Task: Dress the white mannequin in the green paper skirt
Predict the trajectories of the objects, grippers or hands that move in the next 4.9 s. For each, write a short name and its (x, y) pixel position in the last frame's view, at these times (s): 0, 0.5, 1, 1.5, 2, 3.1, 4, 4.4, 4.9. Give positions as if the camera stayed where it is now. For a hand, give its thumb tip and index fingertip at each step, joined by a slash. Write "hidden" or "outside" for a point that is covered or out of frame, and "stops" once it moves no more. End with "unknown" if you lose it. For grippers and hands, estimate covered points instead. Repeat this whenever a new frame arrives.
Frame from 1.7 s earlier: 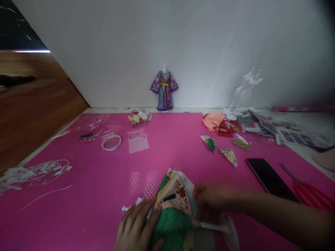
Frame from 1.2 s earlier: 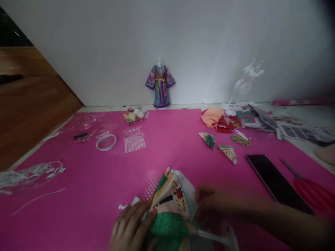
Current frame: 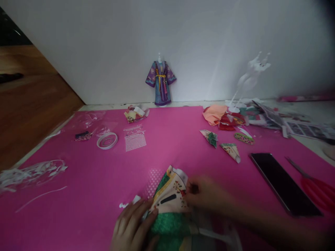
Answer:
green and floral paper skirt: (171, 216) (171, 216) (172, 216) (171, 214) (172, 212) (166, 214) stops
white mannequin: (139, 203) (139, 203) (140, 203) (141, 198) (138, 197) (131, 201) (129, 212) stops
left hand: (151, 227)/(156, 211) (150, 227)/(156, 211) (149, 227)/(156, 211) (146, 227)/(156, 211) (146, 222)/(154, 204) (147, 218)/(153, 202) (182, 195)/(186, 195) (183, 192)/(186, 192) (180, 174)/(184, 171)
right hand: (189, 200)/(189, 201) (193, 206)/(188, 200) (203, 217)/(187, 220) (198, 215)/(187, 217) (202, 199)/(191, 200) (187, 208)/(182, 196) (188, 198)/(193, 197) (189, 200)/(183, 190) unknown

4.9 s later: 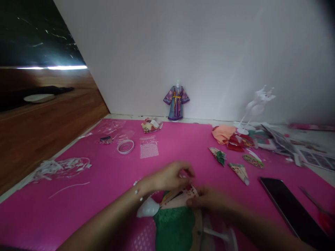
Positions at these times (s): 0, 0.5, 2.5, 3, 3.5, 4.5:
green and floral paper skirt: (177, 220) (180, 215) (183, 215) (184, 220) stops
left hand: (191, 183)/(195, 182) (167, 222)/(174, 205) (183, 241)/(185, 219) (173, 240)/(178, 216) (170, 242)/(176, 217) (172, 241)/(175, 213)

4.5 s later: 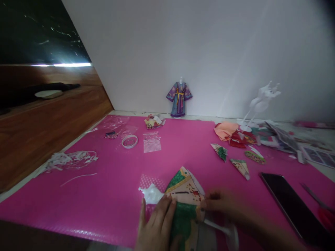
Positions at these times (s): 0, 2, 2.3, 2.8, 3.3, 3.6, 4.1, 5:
green and floral paper skirt: (185, 210) (181, 214) (181, 216) (181, 216) (182, 221) stops
left hand: (173, 227)/(176, 202) (184, 199)/(184, 200) (180, 193)/(182, 192) (174, 199)/(173, 200) (199, 203)/(194, 203) (198, 206)/(192, 206) (204, 208)/(197, 206) (188, 202)/(181, 205)

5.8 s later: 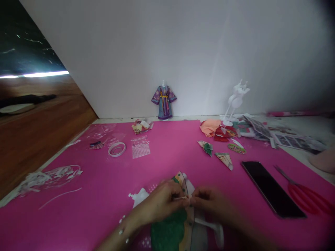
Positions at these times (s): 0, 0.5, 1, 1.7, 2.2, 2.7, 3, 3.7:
green and floral paper skirt: (173, 221) (172, 217) (173, 215) (173, 217) (175, 215) (175, 209) (176, 211) (174, 207)
left hand: (191, 203)/(182, 211) (176, 201)/(170, 205) (161, 205)/(160, 205) (166, 206)/(162, 205) (173, 215)/(172, 197) (172, 228)/(182, 211) (175, 240)/(170, 206) (182, 235)/(181, 213)

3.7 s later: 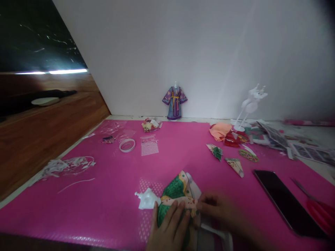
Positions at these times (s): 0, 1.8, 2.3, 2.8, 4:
green and floral paper skirt: (181, 206) hidden (212, 202) (243, 190) (225, 196)
white mannequin: (149, 200) hidden (196, 158) (269, 153) (248, 168)

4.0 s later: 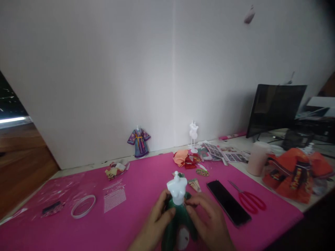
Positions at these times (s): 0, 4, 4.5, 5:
green and floral paper skirt: (178, 220) outside outside outside
white mannequin: (178, 190) outside (201, 245) outside
right hand: (189, 205)/(187, 208) outside (205, 246)/(194, 246) outside/(191, 250)

